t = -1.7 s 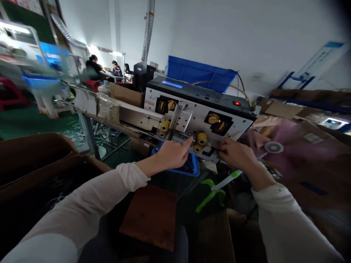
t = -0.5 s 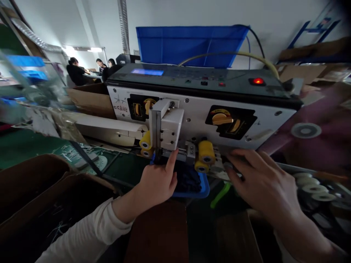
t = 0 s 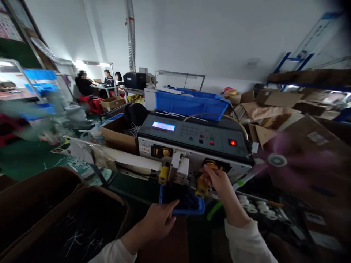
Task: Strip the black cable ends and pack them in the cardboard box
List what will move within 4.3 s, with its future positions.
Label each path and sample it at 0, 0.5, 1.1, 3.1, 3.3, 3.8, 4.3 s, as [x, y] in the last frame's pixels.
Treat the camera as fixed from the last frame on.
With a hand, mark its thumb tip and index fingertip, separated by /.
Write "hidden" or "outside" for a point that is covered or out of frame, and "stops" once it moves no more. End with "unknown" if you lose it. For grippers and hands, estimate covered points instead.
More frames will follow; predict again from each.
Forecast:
left hand: [173, 219]/[179, 202] [142, 247]/[150, 237] outside [123, 246]/[122, 244] stops
right hand: [204, 166]/[201, 173] [203, 169]/[210, 172] [186, 144]/[180, 139] [177, 138]/[177, 136] [178, 137]/[177, 134] [179, 138]/[177, 137] [180, 137]/[178, 136]

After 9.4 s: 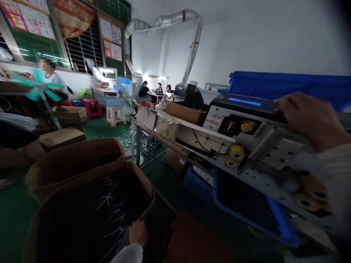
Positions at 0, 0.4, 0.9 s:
left hand: [142, 229]/[143, 226] [142, 228]/[143, 225] [179, 202]/[181, 192]

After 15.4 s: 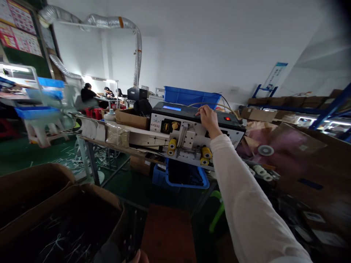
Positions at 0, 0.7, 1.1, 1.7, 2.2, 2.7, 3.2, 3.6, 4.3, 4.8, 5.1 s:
bunch of black cables: hidden hidden [118, 262] outside [123, 261] [152, 261] [153, 259] outside [153, 261] [147, 255] [147, 254]
right hand: [202, 109]/[197, 111] [206, 104]/[200, 106] [160, 177]/[158, 174] [156, 149]/[154, 144] [157, 246]/[152, 259] [161, 222]/[159, 225] [159, 221]/[156, 203] [157, 225]/[153, 205] [157, 222]/[156, 216] [153, 234]/[149, 222] [156, 234]/[154, 206]

